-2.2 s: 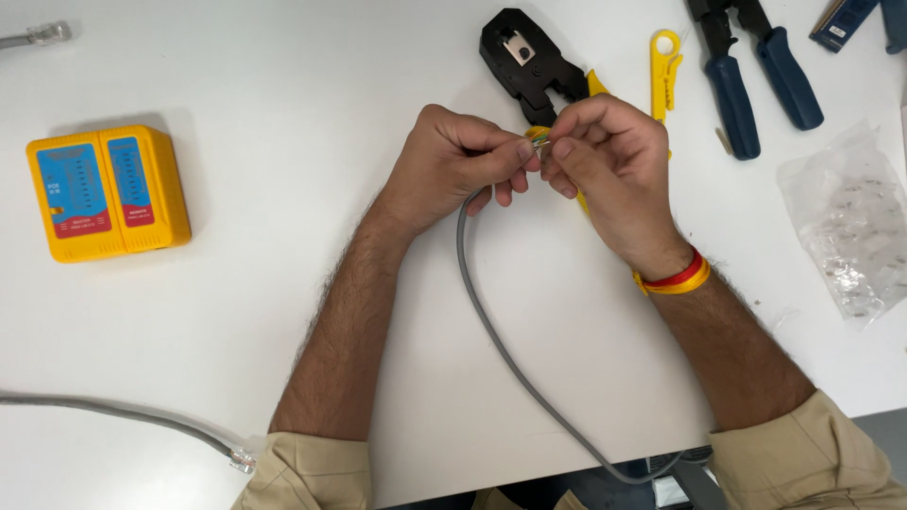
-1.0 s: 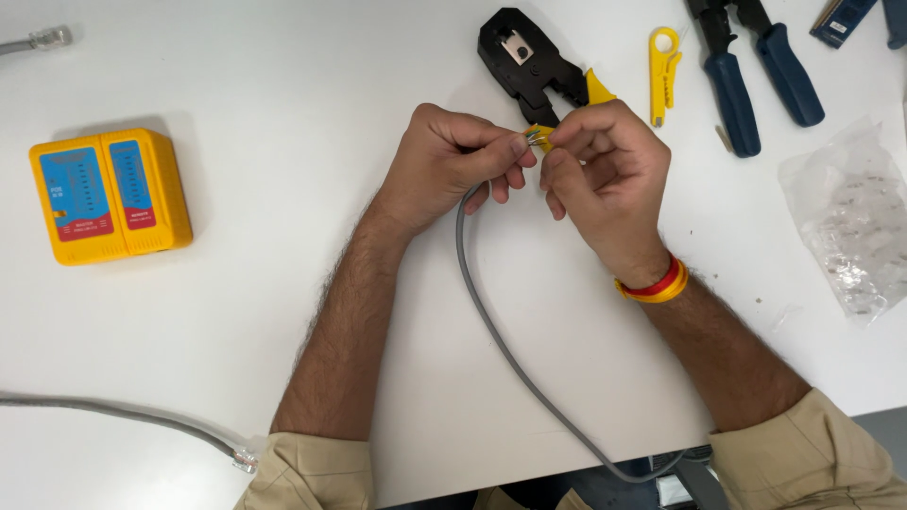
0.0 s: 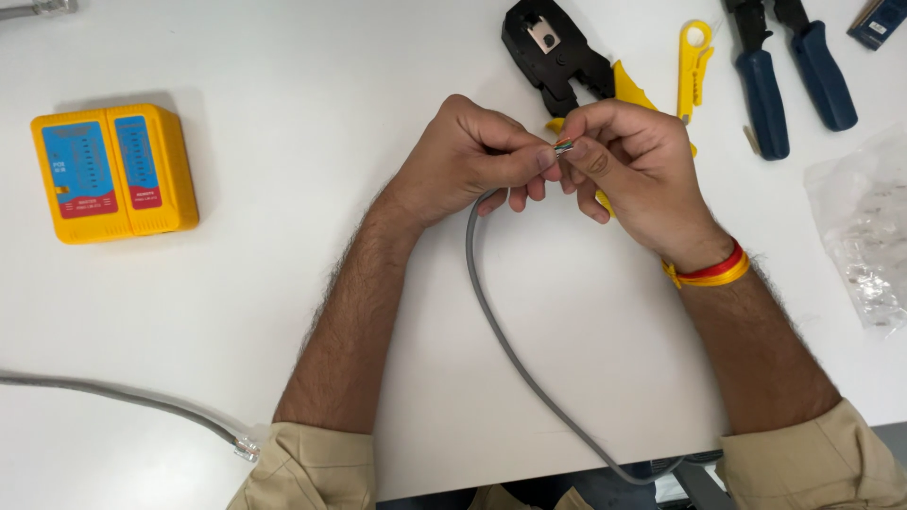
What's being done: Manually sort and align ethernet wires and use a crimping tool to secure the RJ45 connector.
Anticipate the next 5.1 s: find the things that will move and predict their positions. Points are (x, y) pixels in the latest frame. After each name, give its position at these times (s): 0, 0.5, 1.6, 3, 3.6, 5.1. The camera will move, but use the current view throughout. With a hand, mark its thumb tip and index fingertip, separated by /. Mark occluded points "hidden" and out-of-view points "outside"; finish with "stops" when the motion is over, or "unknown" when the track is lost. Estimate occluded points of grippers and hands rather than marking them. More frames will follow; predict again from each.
left hand: (548, 152)/(552, 171) (546, 154)/(546, 173) (540, 141)/(545, 154) stops

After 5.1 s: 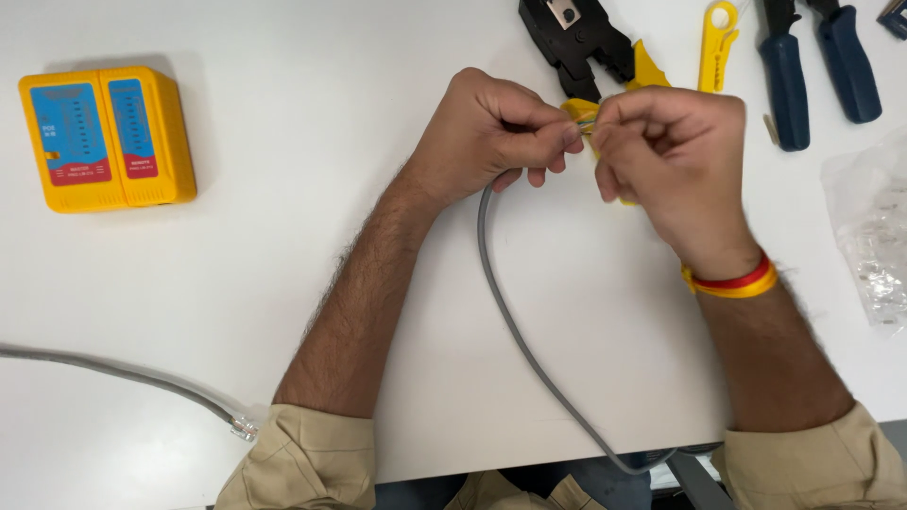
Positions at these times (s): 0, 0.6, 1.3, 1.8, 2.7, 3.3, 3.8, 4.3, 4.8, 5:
gray ethernet cable with stripped end: (513, 329) (513, 330) (508, 331) (508, 332) (507, 335) (517, 330) (531, 334) (532, 337) (538, 342) (544, 337)

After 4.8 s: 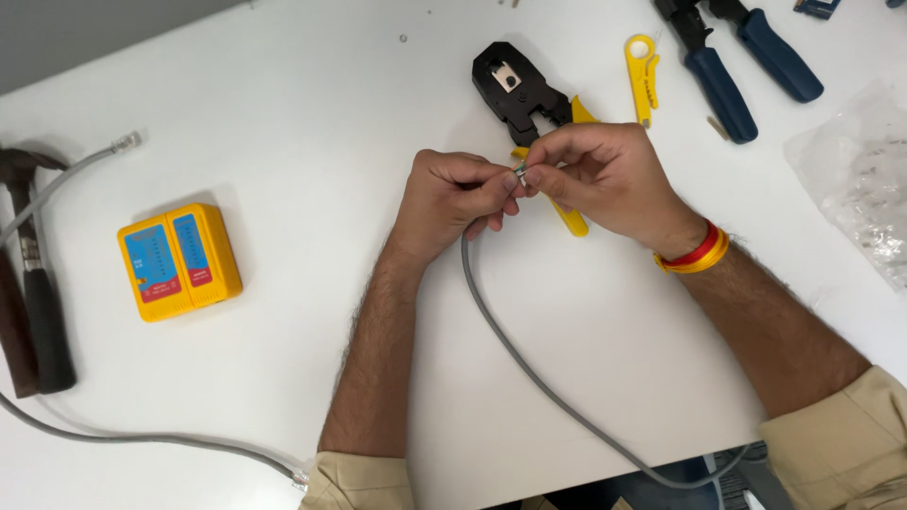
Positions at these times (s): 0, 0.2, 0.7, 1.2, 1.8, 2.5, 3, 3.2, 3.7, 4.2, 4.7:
gray ethernet cable with stripped end: (522, 363) (526, 357) (537, 356) (517, 353) (494, 350) (498, 353) (491, 348) stops
black crimping tool with yellow handles: (539, 113) (539, 113) (560, 112) (598, 104) (583, 126) (564, 139) (558, 146) (552, 146) (551, 152) (544, 153) (541, 151)
left hand: (513, 174)/(520, 186) (519, 175)/(526, 187) (513, 153)/(522, 165) (509, 162)/(520, 178) (508, 175)/(513, 196) (511, 173)/(515, 197) (506, 180)/(509, 204) (505, 180)/(507, 203) (509, 182)/(508, 203) (506, 183)/(505, 205) (498, 181)/(502, 202)
right hand: (538, 176)/(530, 166) (538, 175)/(530, 166) (557, 194)/(619, 130) (621, 157)/(577, 149) (560, 187)/(527, 182) (552, 204)/(517, 195) (540, 202)/(513, 199) (544, 205)/(514, 203) (538, 209)/(514, 206) (543, 219)/(517, 207) (553, 216)/(519, 202)

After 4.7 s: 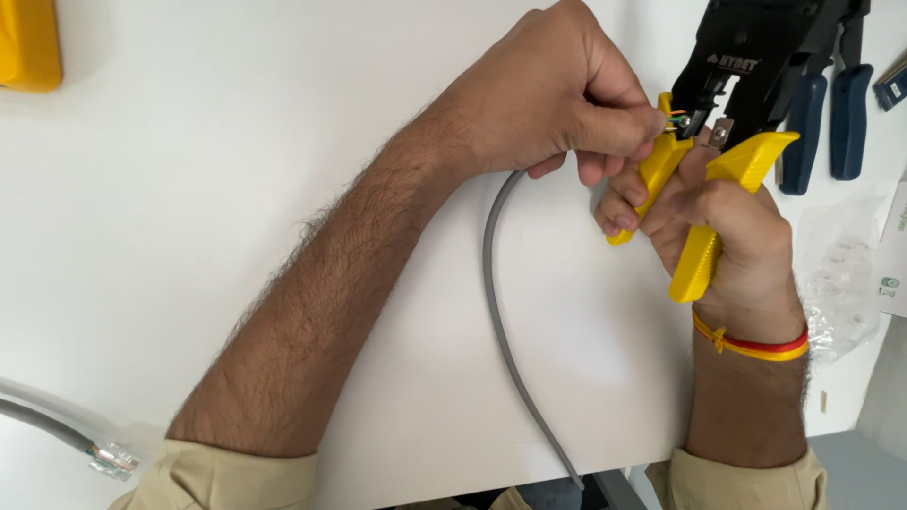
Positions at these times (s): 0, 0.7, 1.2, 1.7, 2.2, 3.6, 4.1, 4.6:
gray ethernet cable with stripped end: (500, 333) (546, 345) (565, 350) (560, 349) (560, 356) (558, 320) (494, 325) (488, 339)
black crimping tool with yellow handles: (717, 111) (698, 96) (753, 87) (753, 87) (753, 87) (750, 92) (723, 126) (678, 121)
left hand: (653, 119)/(627, 150) (682, 120)/(655, 148) (675, 131)/(655, 160) (659, 140)/(650, 163) (658, 142)/(645, 164) (594, 119)/(590, 145) (481, 153)/(476, 114) (449, 163)/(442, 122)
right hand: (693, 208)/(642, 162) (644, 147)/(734, 111) (685, 172)/(759, 104) (677, 152)/(704, 134) (676, 176)/(723, 120) (716, 215)/(726, 129) (667, 184)/(783, 118) (636, 185)/(720, 125)

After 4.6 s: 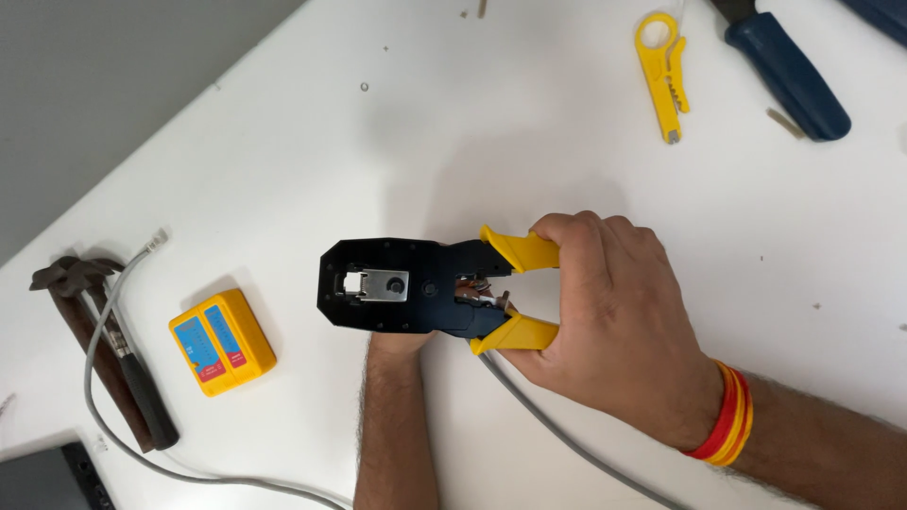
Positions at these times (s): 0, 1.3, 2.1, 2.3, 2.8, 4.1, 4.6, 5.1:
gray ethernet cable with stripped end: (556, 429) (579, 446) (578, 449) (580, 449) (583, 452) (565, 444) (561, 454) (563, 466)
black crimping tool with yellow handles: (468, 289) (479, 323) (476, 330) (478, 332) (481, 341) (493, 292) (491, 262) (486, 268)
left hand: (465, 301)/(448, 276) (491, 314)/(467, 312) (482, 322)/(470, 317) (479, 323)/(476, 317) (491, 315)/(491, 309) (474, 276)/(470, 222) (436, 336)/(429, 216) (450, 340)/(435, 227)
right hand: (487, 337)/(544, 235) (509, 313)/(549, 251) (520, 301)/(547, 258) (521, 301)/(548, 258) (511, 305)/(547, 269) (551, 275)/(569, 260) (536, 267)/(566, 245) (537, 260)/(562, 247)

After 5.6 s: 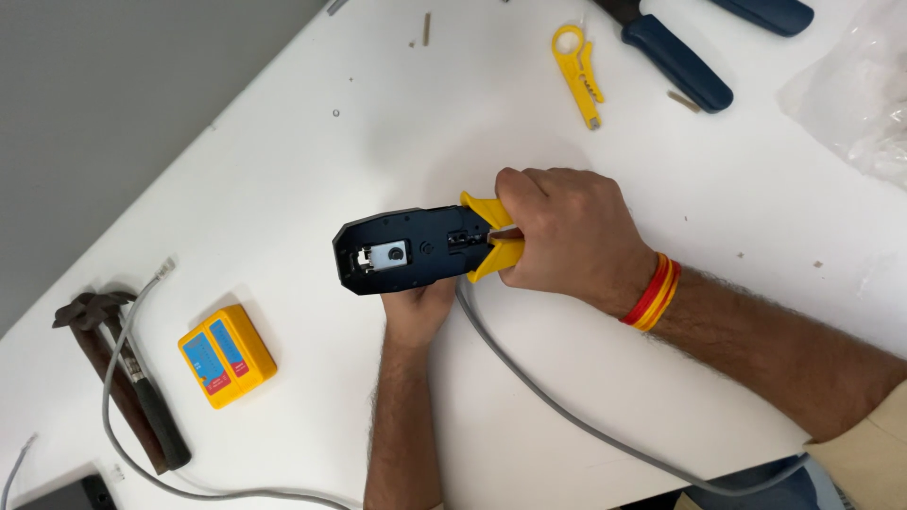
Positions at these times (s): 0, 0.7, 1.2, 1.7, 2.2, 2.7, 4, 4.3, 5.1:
gray ethernet cable with stripped end: (547, 399) (547, 405) (559, 411) (539, 371) (532, 360) (521, 363) (479, 362) (485, 360) (494, 358)
black crimping tool with yellow handles: (459, 241) (475, 224) (458, 182) (455, 160) (423, 147) (420, 152) (447, 65) (470, 73) (410, 112)
left hand: (455, 257)/(453, 240) (470, 230)/(474, 225) (456, 216)/(466, 209) (449, 185)/(467, 180) (428, 173)/(453, 180) (419, 176)/(444, 182) (399, 175)/(412, 215) (401, 180)/(428, 206) (423, 186)/(446, 205)
right hand: (511, 232)/(528, 220) (523, 205)/(531, 186) (502, 219)/(514, 205) (493, 217)/(503, 210) (463, 199)/(477, 203) (443, 188)/(454, 184) (462, 130)/(487, 32) (480, 134)/(514, 35) (414, 138)/(425, 169)

